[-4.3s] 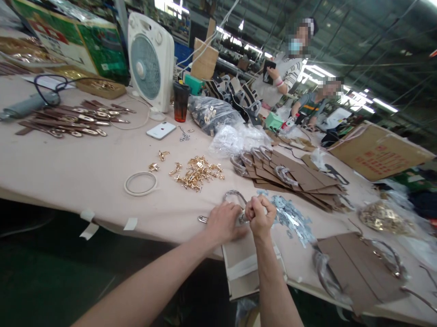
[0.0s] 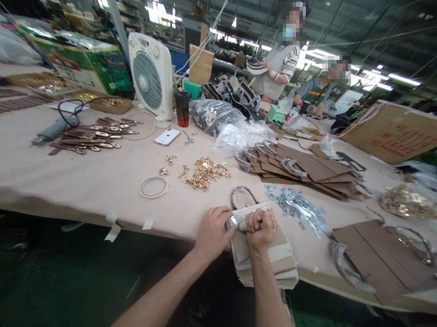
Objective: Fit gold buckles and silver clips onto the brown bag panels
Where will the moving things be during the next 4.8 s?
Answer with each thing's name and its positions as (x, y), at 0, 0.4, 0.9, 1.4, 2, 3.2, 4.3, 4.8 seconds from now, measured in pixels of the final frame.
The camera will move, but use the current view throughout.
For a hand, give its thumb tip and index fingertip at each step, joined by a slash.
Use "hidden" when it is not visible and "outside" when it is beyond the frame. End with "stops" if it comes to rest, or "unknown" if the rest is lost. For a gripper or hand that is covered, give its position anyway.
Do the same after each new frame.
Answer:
small metal-tipped hand tool: (244, 226) (245, 226) (246, 226) (245, 226) (244, 226) (237, 220) (235, 211) (235, 217)
right hand: (266, 212)/(260, 224) (268, 211)/(262, 223) (267, 212)/(261, 222) (267, 211)/(261, 222) (266, 212)/(261, 222) (249, 205)/(246, 218) (238, 187)/(238, 200) (241, 194)/(240, 207)

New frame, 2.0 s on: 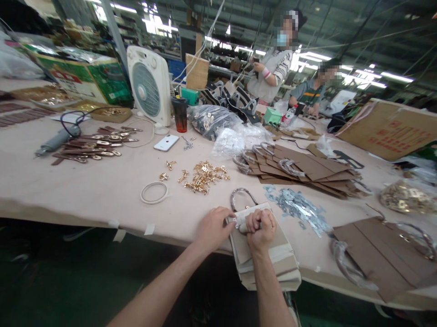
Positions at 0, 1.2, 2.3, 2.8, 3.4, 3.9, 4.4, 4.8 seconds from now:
beige-lined bag panel with handles: (264, 251) (261, 250) (260, 246) (261, 249) (262, 251) (262, 252) (263, 252) (266, 261)
small metal-tipped hand tool: (244, 227) (237, 222) (234, 213) (234, 218) (235, 222) (252, 226) (302, 213) hidden
left hand: (233, 223)/(236, 218) (232, 223)/(236, 219) (239, 232)/(235, 218) (238, 233)/(236, 216) (238, 236)/(236, 216) (238, 230)/(236, 211) (240, 230)/(236, 213) (240, 238)/(234, 215)
right hand: (265, 212)/(260, 223) (248, 206)/(246, 220) (237, 189)/(237, 202) (240, 196)/(240, 209) (247, 201)/(247, 216) (266, 206)/(261, 219) (298, 205)/(296, 211) (308, 268)/(313, 261)

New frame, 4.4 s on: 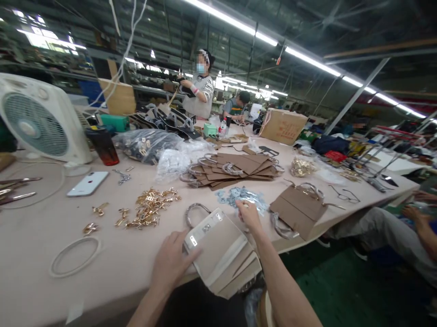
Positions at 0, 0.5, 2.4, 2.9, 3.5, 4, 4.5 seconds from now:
beige-lined bag panel with handles: (222, 255) (226, 262) (212, 277) stops
short white tape strip: (75, 312) (75, 312) (59, 320) (141, 292) (175, 304) (178, 300) (181, 300)
left hand: (197, 246)/(190, 231) (198, 254)/(189, 234) (59, 324)/(65, 321) (133, 298)/(132, 285) (171, 321)/(177, 284) (175, 310)/(181, 282) (180, 300)/(182, 278)
right hand: (236, 200)/(238, 206) (255, 247)/(260, 239) outside/(172, 313) (187, 313)/(178, 301) (179, 316)/(178, 300) (180, 303)/(174, 311) (186, 295)/(181, 299)

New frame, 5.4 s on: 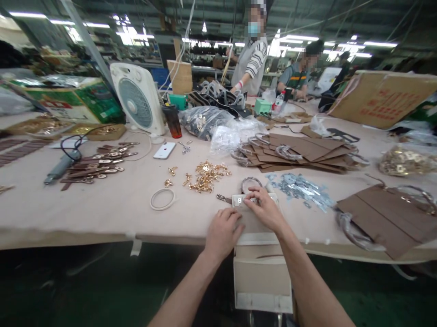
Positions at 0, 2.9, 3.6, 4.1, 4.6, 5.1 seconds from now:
long white tape strip: (136, 245) (154, 264) (217, 250) (225, 240) (228, 240) (235, 239)
left hand: (242, 225)/(243, 217) (143, 240)/(141, 221) (212, 257)/(213, 211) (219, 245)/(222, 256) (224, 243)/(228, 253) (233, 243)/(241, 249)
right hand: (246, 201)/(245, 202) (205, 290)/(197, 286) (218, 250)/(209, 244) (225, 246)/(221, 245) (231, 245)/(226, 247) (240, 243)/(237, 244)

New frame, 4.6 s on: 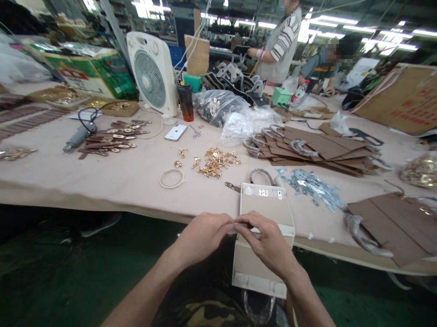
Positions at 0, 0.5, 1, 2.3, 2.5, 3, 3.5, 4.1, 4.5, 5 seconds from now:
long white tape strip: (232, 224) (241, 224) (243, 223) (246, 213) (246, 214) (248, 210) (243, 212) (234, 213) (223, 227) (224, 228)
left hand: (232, 225)/(235, 234) (241, 225)/(248, 232) (243, 225)/(249, 229) (248, 211)/(250, 213) (248, 211)/(250, 213) (248, 210)/(250, 207) (243, 217)/(240, 189) (236, 223)/(243, 193) (239, 217)/(245, 213) (243, 214)/(243, 222)
right hand: (239, 227)/(234, 228) (248, 227)/(244, 227) (250, 226)/(249, 229) (285, 189)/(283, 193) (284, 189)/(282, 193) (279, 192)/(277, 183) (280, 184)/(280, 181) (241, 215)/(235, 210) (244, 213)/(241, 215) (248, 213)/(245, 216)

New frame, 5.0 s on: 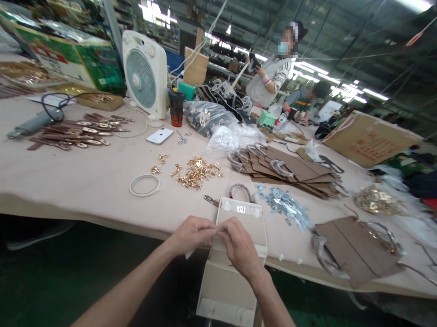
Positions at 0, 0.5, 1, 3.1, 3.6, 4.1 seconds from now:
beige-lined bag panel with handles: (236, 256) (236, 256) (237, 253) (225, 215) (243, 246) (236, 263)
long white tape strip: (195, 248) (193, 248) (195, 249) (74, 232) (79, 227) hidden
left hand: (217, 232)/(217, 241) (216, 224)/(218, 227) (217, 229)/(221, 232) (82, 211)/(81, 203) unknown
right hand: (222, 232)/(219, 235) (247, 214)/(244, 214) (242, 204)/(241, 208) unknown

